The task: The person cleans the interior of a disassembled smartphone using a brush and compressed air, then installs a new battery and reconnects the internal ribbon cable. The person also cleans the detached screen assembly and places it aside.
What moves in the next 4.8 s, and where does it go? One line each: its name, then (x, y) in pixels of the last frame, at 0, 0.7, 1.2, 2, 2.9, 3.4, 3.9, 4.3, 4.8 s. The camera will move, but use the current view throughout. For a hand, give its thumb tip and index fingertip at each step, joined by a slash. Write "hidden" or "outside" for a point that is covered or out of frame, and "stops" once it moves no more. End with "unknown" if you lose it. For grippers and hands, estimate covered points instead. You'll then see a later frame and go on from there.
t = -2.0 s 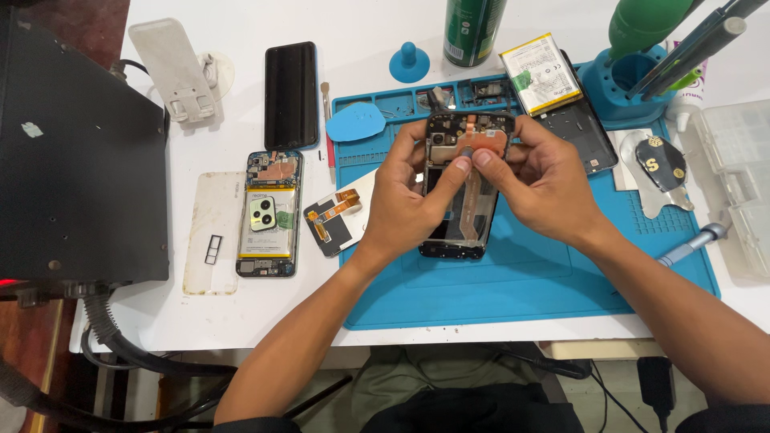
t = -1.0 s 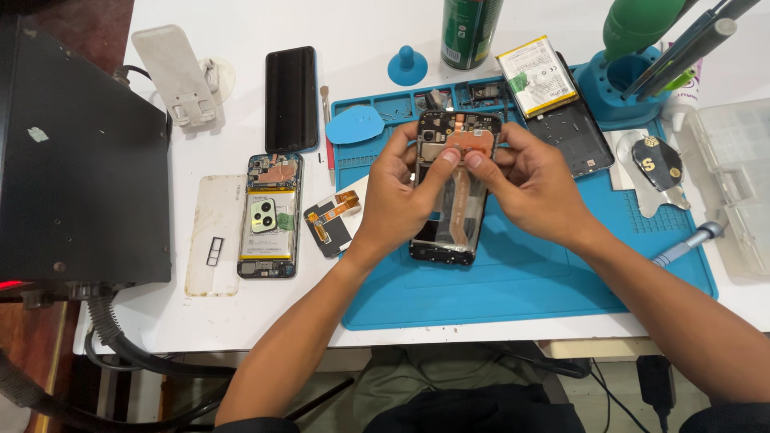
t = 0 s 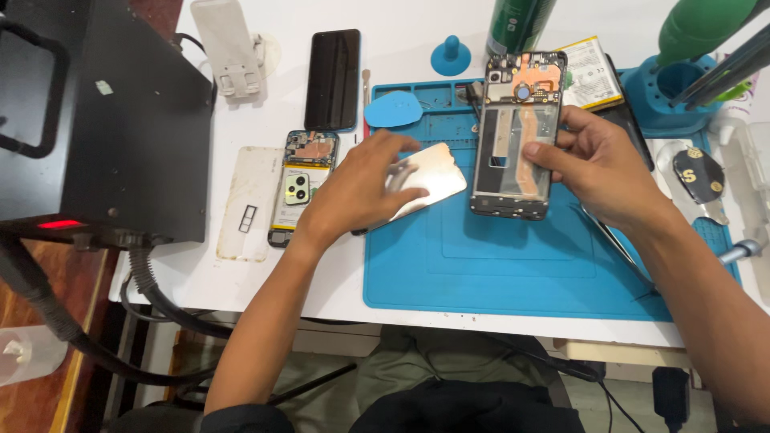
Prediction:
opened phone chassis with copper foil: (519, 135) (545, 137) (552, 146) (551, 142) (558, 137) (555, 151) (549, 154) (542, 158) (537, 159)
detached screen assembly with orange ribbon cable: (407, 189) (414, 196) (447, 178) (517, 168) (534, 171) (546, 160) (549, 155) (547, 155) (542, 159)
left hand: (423, 196)/(412, 149) (393, 235)/(394, 188) (449, 187)/(452, 150) (530, 193)/(489, 124) (540, 213)/(517, 141) (547, 211)/(525, 132) (547, 210)/(524, 130) (542, 214)/(524, 132) (536, 210)/(517, 124)
right hand: (530, 148)/(521, 125) (559, 138)/(547, 111) (514, 157)/(558, 65) (570, 138)/(561, 88) (559, 145)/(570, 69) (544, 168)/(556, 79) (543, 177)/(555, 80) (530, 184)/(553, 81) (524, 178)/(548, 81)

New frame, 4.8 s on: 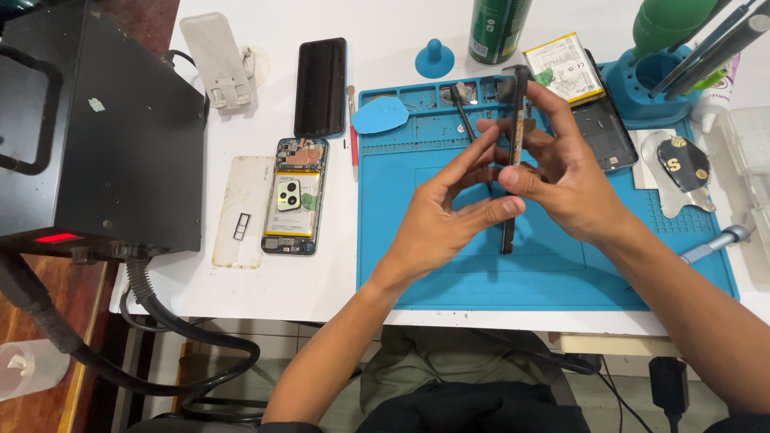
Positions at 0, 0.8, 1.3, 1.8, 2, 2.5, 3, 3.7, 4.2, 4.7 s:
opened phone chassis with copper foil: (514, 159) (527, 145) (456, 240) (477, 238) stops
detached screen assembly with orange ribbon cable: (505, 156) (424, 146) (381, 91) (426, 74) (437, 77) (424, 90) (426, 94) (461, 115) (477, 126) (483, 128)
black toothbrush-style brush: (470, 132) (470, 132) (470, 132) (470, 132) (476, 132) (503, 94) (481, 114) (525, 88) (509, 97) (510, 108)
left hand: (516, 208)/(496, 126) (430, 162)/(405, 113) (379, 109)/(377, 71) (448, 102)/(417, 64) (458, 102)/(425, 60) (436, 111)/(407, 66) (435, 118)/(404, 59) (468, 138)/(441, 80) (478, 146)/(455, 86) (480, 154)/(458, 90)
right hand: (505, 178)/(523, 83) (512, 151)/(532, 83) (437, 271)/(440, 208) (472, 180)/(479, 137) (485, 175)/(488, 133) (546, 143)/(527, 138) (524, 151)/(528, 145) (506, 155)/(500, 155) (493, 161)/(499, 174) (495, 166)/(510, 183)

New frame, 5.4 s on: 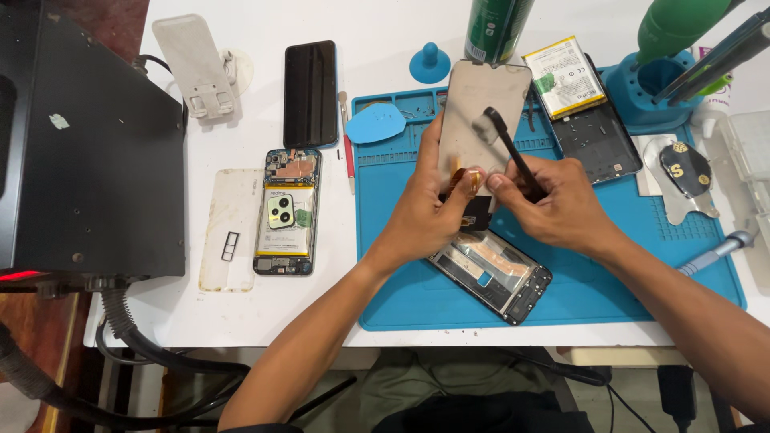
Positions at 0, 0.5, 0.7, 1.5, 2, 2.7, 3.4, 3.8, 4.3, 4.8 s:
detached screen assembly with orange ribbon cable: (480, 143) (478, 146) (483, 145) (482, 147) (484, 145) (467, 147) (463, 151) (456, 153) (452, 165) (448, 156)
black toothbrush-style brush: (515, 156) (514, 156) (528, 150) (522, 149) (527, 144) (505, 149) (571, 116) (556, 134) (563, 129) (518, 195)
left hand: (480, 173)/(452, 104) (484, 174)/(454, 104) (487, 177)/(460, 107) (488, 176)/(459, 106) (486, 172)/(458, 109) (474, 166)/(451, 118) (473, 160)/(450, 116) (462, 159)/(445, 115) (446, 153)/(464, 141) (446, 139)/(464, 132)
right hand: (494, 182)/(507, 199) (498, 188)/(506, 199) (499, 189)/(516, 203) (503, 188)/(518, 196) (501, 176)/(513, 195) (502, 183)/(512, 194) (579, 127)/(559, 126) (570, 144)/(569, 135) (565, 140)/(568, 132) (530, 202)/(533, 190)

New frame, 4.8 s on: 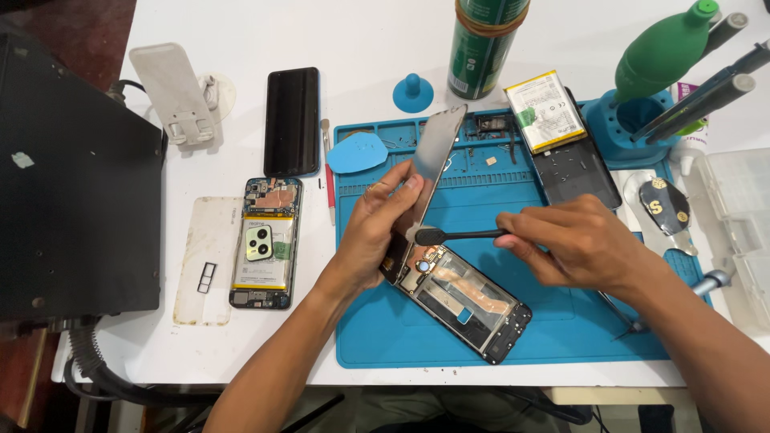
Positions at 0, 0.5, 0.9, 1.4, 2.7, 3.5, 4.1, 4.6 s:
detached screen assembly with orange ribbon cable: (423, 192) (417, 185) (405, 178) (390, 179) (389, 186) (423, 195) stops
black toothbrush-style brush: (491, 235) (483, 216) (452, 255) (467, 212) (539, 185) (540, 194) (547, 188) (550, 188)
left hand: (420, 177)/(440, 167) (405, 172)/(441, 164) (372, 180)/(455, 165) (338, 177)/(442, 165) (354, 196)/(449, 158) (396, 199)/(478, 175) (397, 199)/(483, 178) (398, 200)/(486, 178)
right hand: (503, 242)/(506, 229) (492, 227)/(497, 213) (464, 266)/(470, 249) (478, 227)/(479, 213) (528, 221)/(510, 213) (496, 220)/(504, 203) (510, 206)/(519, 192) (511, 207)/(521, 194)

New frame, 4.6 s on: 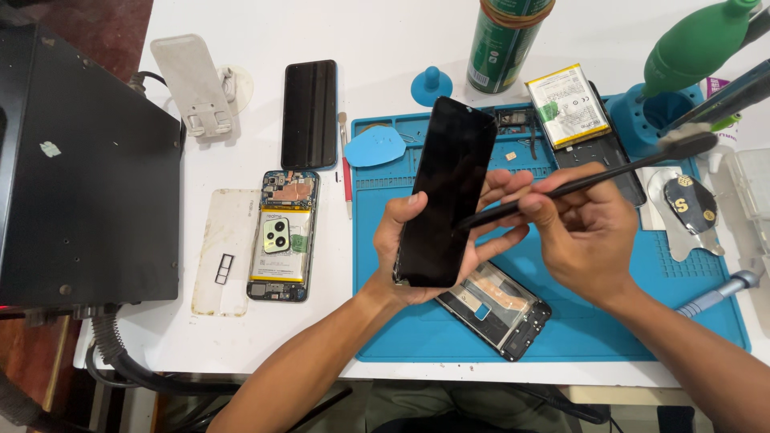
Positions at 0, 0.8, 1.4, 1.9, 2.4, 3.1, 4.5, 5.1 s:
detached screen assembly with orange ribbon cable: (446, 192) (422, 180) (390, 157) (408, 171) (388, 169) (357, 157) (402, 154) (405, 154)
black toothbrush-style brush: (577, 184) (580, 168) (507, 277) stops
green spray can: (509, 30) (509, 30) (509, 30) (509, 30) (577, 12) (543, 239) (565, 207) (536, 206)
left hand: (418, 194)/(507, 172) (411, 208)/(469, 152) (387, 167)/(424, 125) (405, 183)/(443, 137) (364, 190)/(435, 123) (331, 182)/(403, 101) (410, 153)/(389, 97) (405, 143)/(417, 118)
right hand: (531, 202)/(542, 189) (554, 180)/(545, 179) (504, 193)/(516, 161) (480, 25)/outside (506, 25)/outside (502, 264)/(455, 186) (509, 228)/(473, 151) (493, 245)/(455, 170)

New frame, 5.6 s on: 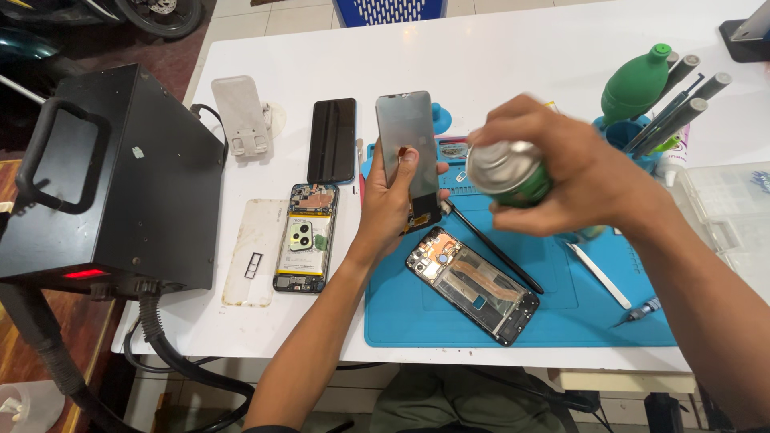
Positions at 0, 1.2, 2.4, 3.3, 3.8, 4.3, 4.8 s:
opened phone chassis with copper foil: (472, 285) (472, 285) (472, 285) (488, 235) (501, 210) (507, 180) (522, 162)
detached screen assembly with orange ribbon cable: (409, 161) (408, 162) (448, 175) (384, 142) (381, 139) (464, 169) (474, 184)
green spray can: (532, 183) (489, 50) (493, 64) stops
left hand: (412, 152)/(419, 135) (430, 169)/(425, 149) (451, 165)/(446, 156) (364, 136)/(385, 109) (390, 149)/(349, 104) (481, 211)/(460, 143) (483, 220)/(474, 156)
right hand: (494, 218)/(478, 137) (478, 42)/outside (461, 191)/(452, 151) (464, 251)/(463, 189) (503, 206)/(484, 161) (527, 184)/(510, 137) (543, 164)/(528, 125)

